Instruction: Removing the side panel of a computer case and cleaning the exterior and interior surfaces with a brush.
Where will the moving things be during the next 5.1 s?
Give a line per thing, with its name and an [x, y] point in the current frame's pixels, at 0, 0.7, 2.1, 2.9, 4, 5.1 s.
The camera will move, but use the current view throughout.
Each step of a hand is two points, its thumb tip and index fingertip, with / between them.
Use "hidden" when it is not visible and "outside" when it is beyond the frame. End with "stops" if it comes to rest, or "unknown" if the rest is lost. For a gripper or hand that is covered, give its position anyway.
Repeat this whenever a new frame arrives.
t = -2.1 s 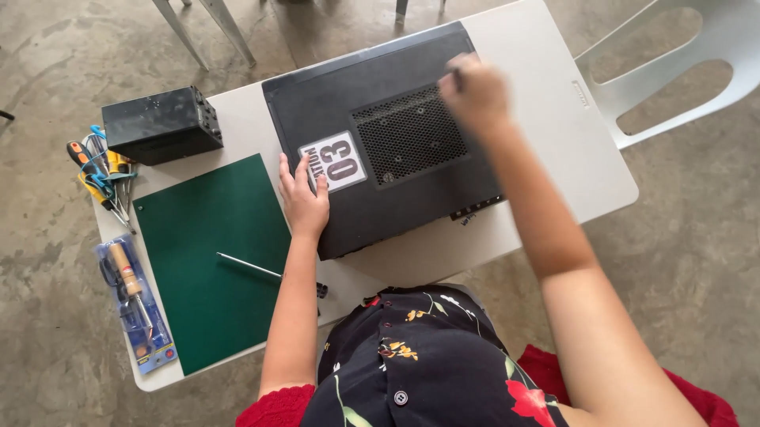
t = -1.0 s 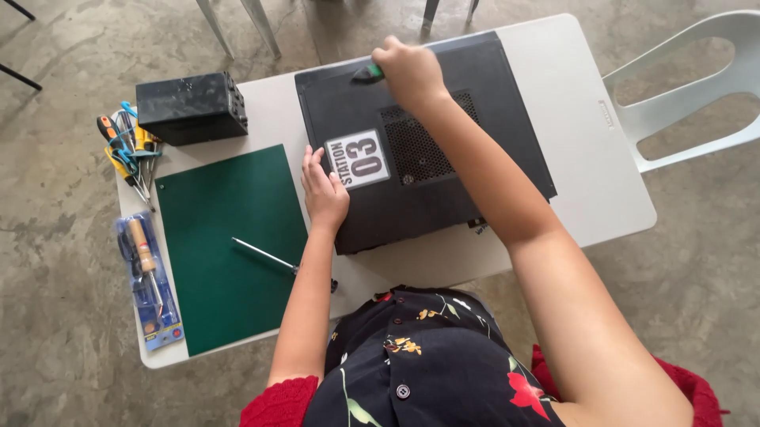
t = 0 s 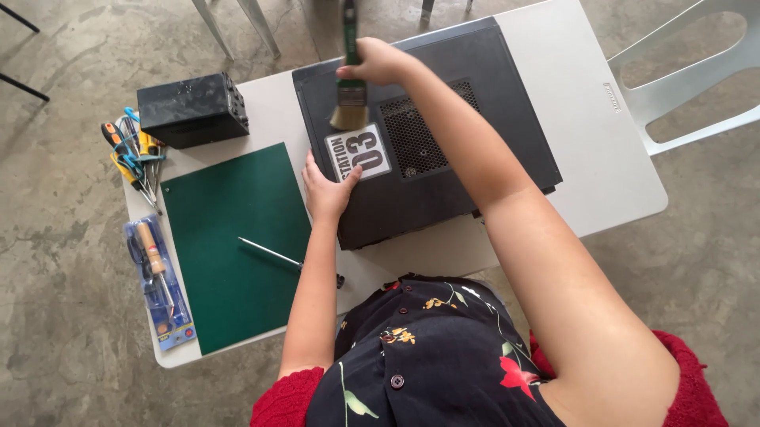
green-handled paintbrush: [351, 69] [428, 117] [429, 123] [429, 161] [420, 210] [273, 158]
left hand: [361, 165]/[308, 150] [358, 170]/[307, 151] [350, 165]/[306, 152] [348, 162]/[310, 149] [336, 167]/[317, 150] [369, 225]/[313, 213]
right hand: [335, 75]/[352, 70] [415, 105]/[422, 112] [418, 110]/[429, 123] [417, 153]/[431, 150] [418, 227]/[413, 214] [269, 154]/[264, 160]

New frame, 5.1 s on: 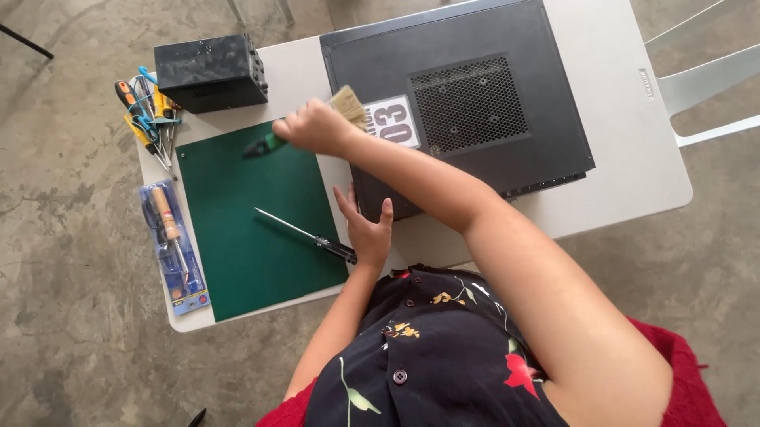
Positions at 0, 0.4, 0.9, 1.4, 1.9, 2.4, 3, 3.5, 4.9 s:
green-handled paintbrush: [297, 128] [296, 135] [297, 121] [305, 99] [416, 11] [500, 11] [422, 102] [534, 72] [504, 129]
left hand: [390, 202]/[334, 186] [385, 204]/[336, 187] [387, 204]/[339, 187] [387, 202]/[339, 184] [387, 203]/[345, 185] [386, 203]/[346, 185] [385, 206]/[348, 186] [385, 205]/[348, 184] [414, 167]/[396, 116]
right hand: [292, 123]/[287, 129] [287, 137]/[282, 132] [292, 137]/[281, 117] [283, 117]/[286, 96] [412, 17]/[413, 13] [489, 14]/[498, 14] [420, 103]/[423, 106] [536, 62]/[532, 69] [563, 107]/[543, 109]

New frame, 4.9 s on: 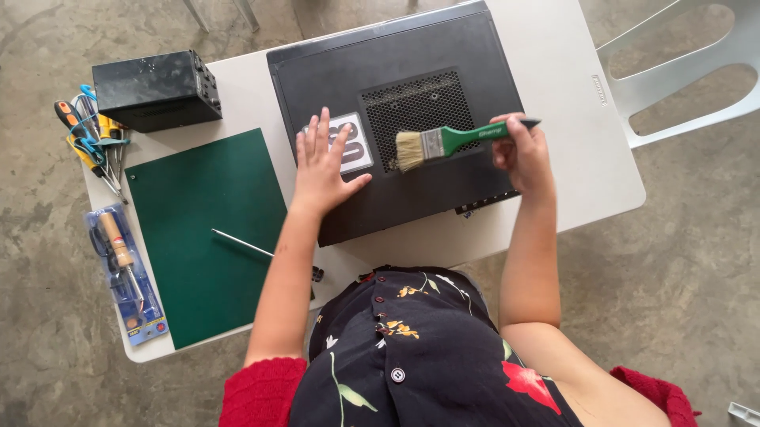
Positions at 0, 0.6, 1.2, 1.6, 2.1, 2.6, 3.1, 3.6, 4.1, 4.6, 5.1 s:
green-handled paintbrush: [457, 139] [454, 146] [420, 116] [409, 103] [425, 96] [390, 126] [290, 132] [375, 85] [460, 45] [540, 36] [383, 192]
left hand: [370, 178]/[349, 128] [364, 169]/[351, 111] [341, 115]/[348, 109] [337, 118]/[346, 111] [323, 104]/[318, 106] [286, 137]/[275, 132] [315, 186]/[298, 175] stops
right hand: [511, 117]/[493, 118] [459, 137]/[477, 135] [417, 105]/[446, 104] [404, 94]/[434, 91] [425, 90]/[452, 87] [420, 159]/[408, 124] [329, 167]/[324, 147] [404, 92]/[396, 87] [468, 69]/[454, 59] [535, 63]/[529, 60] [401, 191]/[404, 181]

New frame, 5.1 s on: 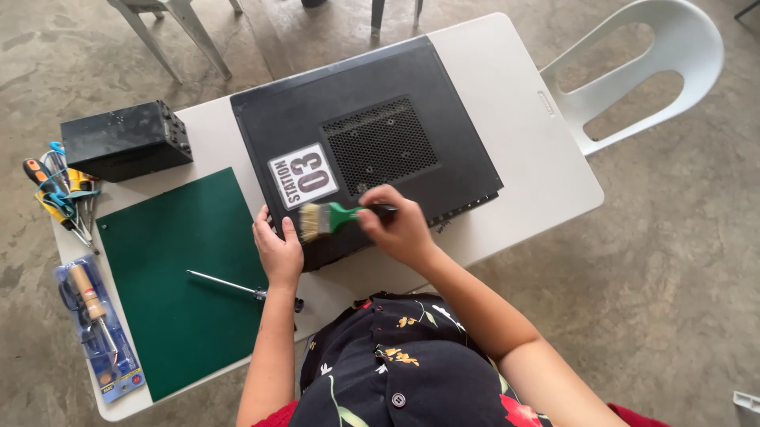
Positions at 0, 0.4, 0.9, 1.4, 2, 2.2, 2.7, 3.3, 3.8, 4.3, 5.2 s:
green-handled paintbrush: [342, 216] [417, 184] [600, 220] [496, 206] [502, 209] [533, 195] [633, 32] [732, 124] [647, 274] [617, 229] [611, 128]
black vented computer side panel: [362, 155] [362, 155] [362, 155] [369, 150] [376, 146] [383, 134] [412, 52] [657, 27] [662, 146] [572, 116] [546, 130]
left hand: [286, 219]/[265, 206] [287, 218]/[265, 204] [356, 250]/[353, 213] [346, 253]/[350, 221] [340, 240]/[353, 221] [332, 226]/[345, 208] [219, 69]/[257, 95] [382, 46]/[414, 31] [494, 173]/[483, 136] [517, 118]/[518, 96] [521, 121]/[515, 103]
right hand: [359, 214]/[361, 204] [429, 171]/[432, 172] [590, 206]/[586, 204] [463, 210]/[440, 186] [472, 202]/[455, 186] [497, 173]/[479, 158] [586, 30]/[578, 29] [755, 76]/[751, 77] [679, 240]/[689, 240] [614, 194]/[617, 189] [618, 119]/[617, 127]

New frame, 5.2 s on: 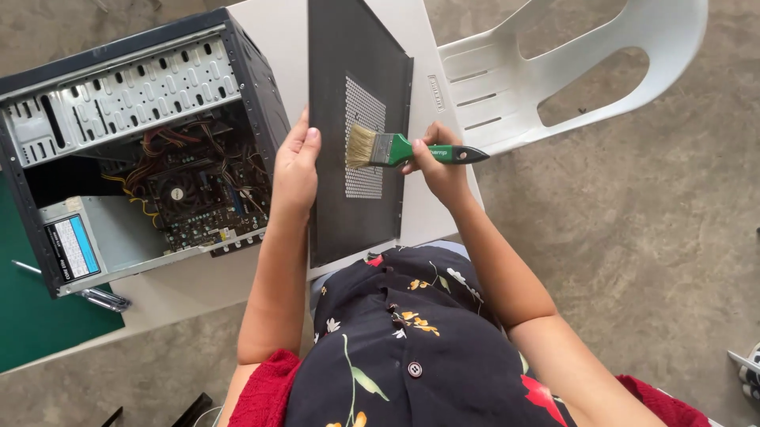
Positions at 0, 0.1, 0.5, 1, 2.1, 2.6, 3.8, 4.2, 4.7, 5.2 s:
green-handled paintbrush: [410, 151] [402, 154] [391, 153] [409, 174] [415, 191] [428, 197] [429, 113] [438, 59] [421, 62] [393, 166]
black vented computer side panel: [360, 136] [361, 131] [355, 134] [360, 132] [373, 122] [372, 124] [366, 149] [380, 144] [386, 137] [380, 134]
left hand: [305, 130]/[305, 103] [307, 129]/[307, 103] [314, 129]/[311, 98] [339, 122]/[329, 89] [365, 124]/[350, 84] [358, 118]/[346, 82] [331, 161]/[327, 123] [351, 162]/[347, 121] [373, 166]/[371, 121] [367, 150]/[365, 107]
right hand: [417, 140]/[420, 149] [404, 145]/[411, 152] [385, 146]/[396, 157] [413, 166]/[422, 183] [417, 182]/[420, 198] [432, 187]/[438, 201] [446, 104]/[445, 112] [456, 60]/[446, 72] [423, 49]/[423, 67] [377, 164]/[383, 169]

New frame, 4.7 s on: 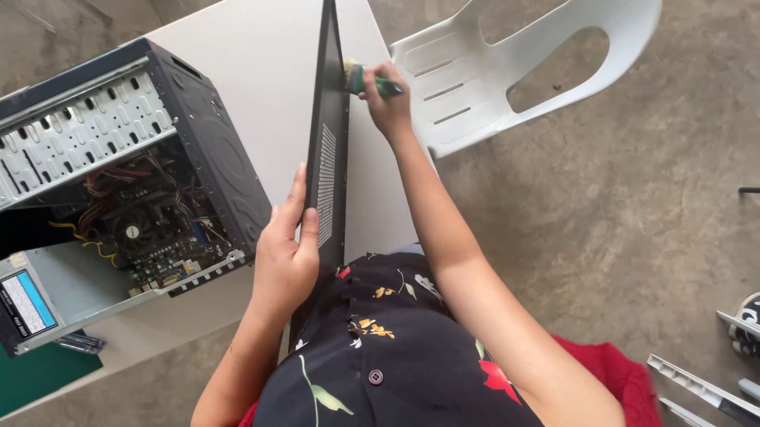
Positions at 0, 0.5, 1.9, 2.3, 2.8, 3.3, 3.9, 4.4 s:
green-handled paintbrush: [367, 81] [356, 185] [494, 220] [496, 234] [493, 184] [470, 190] [455, 186] [491, 166]
black vented computer side panel: [325, 178] [319, 175] [355, 120] [486, 110] [479, 85] [455, 97] [442, 105] [444, 85]
left hand: [311, 214]/[304, 167] [299, 201]/[293, 155] [300, 172]/[275, 147] [442, 153]/[423, 120] [400, 194]/[396, 162] [403, 203]/[406, 172] [408, 199]/[411, 170] [408, 197]/[411, 169]
right hand: [366, 68]/[371, 84] [339, 185]/[346, 190] [520, 213]/[502, 217] [510, 207]/[502, 206] [499, 152]/[495, 152] [471, 161]/[472, 173] [460, 162]/[463, 178] [512, 156]/[499, 162]

